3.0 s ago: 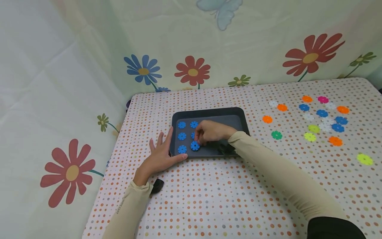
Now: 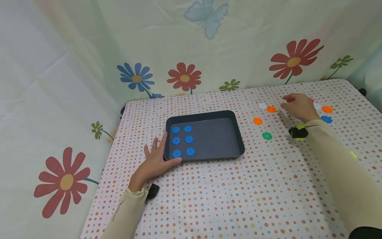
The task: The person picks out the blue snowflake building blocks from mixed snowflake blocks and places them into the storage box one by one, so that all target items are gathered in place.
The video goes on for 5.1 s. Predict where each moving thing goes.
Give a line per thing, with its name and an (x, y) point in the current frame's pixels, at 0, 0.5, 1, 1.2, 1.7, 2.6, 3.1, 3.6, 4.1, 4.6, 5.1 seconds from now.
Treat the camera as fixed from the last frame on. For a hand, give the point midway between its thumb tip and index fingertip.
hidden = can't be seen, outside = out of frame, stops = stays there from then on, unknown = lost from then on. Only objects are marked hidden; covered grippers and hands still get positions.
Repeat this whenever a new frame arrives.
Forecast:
blue snowflake block: hidden (290, 107) (290, 107) (290, 106) (282, 104) (254, 103) (234, 106) (212, 114) (203, 122) (201, 126) (201, 127)
right hand: (292, 102) (301, 108) (301, 108) (301, 106) (291, 104) (263, 101) (242, 104) (221, 111) (214, 120) (212, 124) (213, 124)

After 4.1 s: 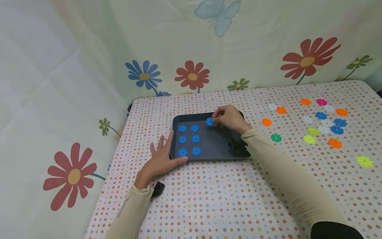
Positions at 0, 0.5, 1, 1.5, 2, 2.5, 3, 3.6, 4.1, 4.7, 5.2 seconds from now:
right hand: (221, 120) (219, 124) (220, 124) (220, 124) (226, 115) (255, 107) (287, 103) (319, 106) (333, 113) (336, 116) (337, 112)

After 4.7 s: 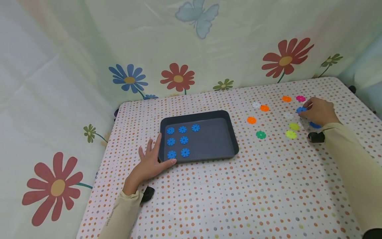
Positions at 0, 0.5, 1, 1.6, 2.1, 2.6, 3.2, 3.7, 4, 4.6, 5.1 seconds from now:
blue snowflake block: (301, 110) (300, 110) (294, 110) (275, 109) (262, 111) (259, 112) (252, 113) (242, 114) (236, 116) (228, 120) (220, 122)
right hand: (314, 112) (315, 108) (308, 107) (286, 106) (273, 108) (270, 108) (262, 109) (252, 111) (245, 112) (237, 117) (230, 120)

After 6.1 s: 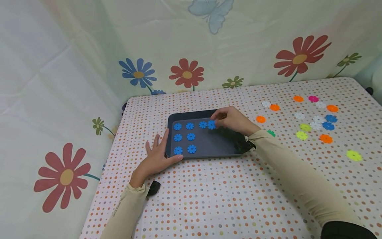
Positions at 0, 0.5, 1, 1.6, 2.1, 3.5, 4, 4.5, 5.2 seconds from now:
blue snowflake block: (211, 125) (206, 130) (204, 133) stops
right hand: (222, 122) (216, 126) (215, 130) (215, 131) (216, 132) (235, 118) (255, 113) (281, 111) (314, 111)

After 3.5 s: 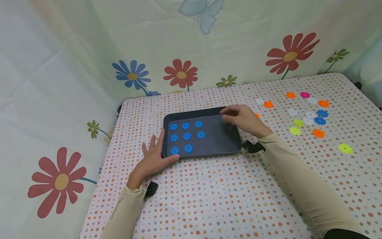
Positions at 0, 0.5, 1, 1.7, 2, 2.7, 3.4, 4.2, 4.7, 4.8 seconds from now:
right hand: (229, 116) (249, 111) (274, 109) (305, 107) (319, 109) (340, 113) (335, 120) unknown

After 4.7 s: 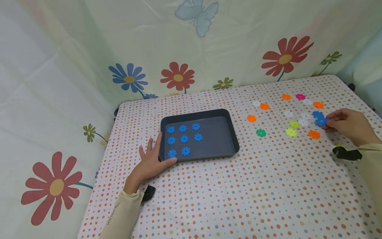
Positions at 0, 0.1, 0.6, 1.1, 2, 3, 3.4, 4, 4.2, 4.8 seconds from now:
blue snowflake block: (321, 121) (320, 121) (317, 120) (310, 120) (290, 120) (272, 121) (265, 122) (251, 124) (245, 126) (234, 129)
right hand: (339, 119) (339, 120) (335, 119) (326, 118) (303, 117) (284, 118) (275, 119) (260, 120) (255, 122) (244, 126)

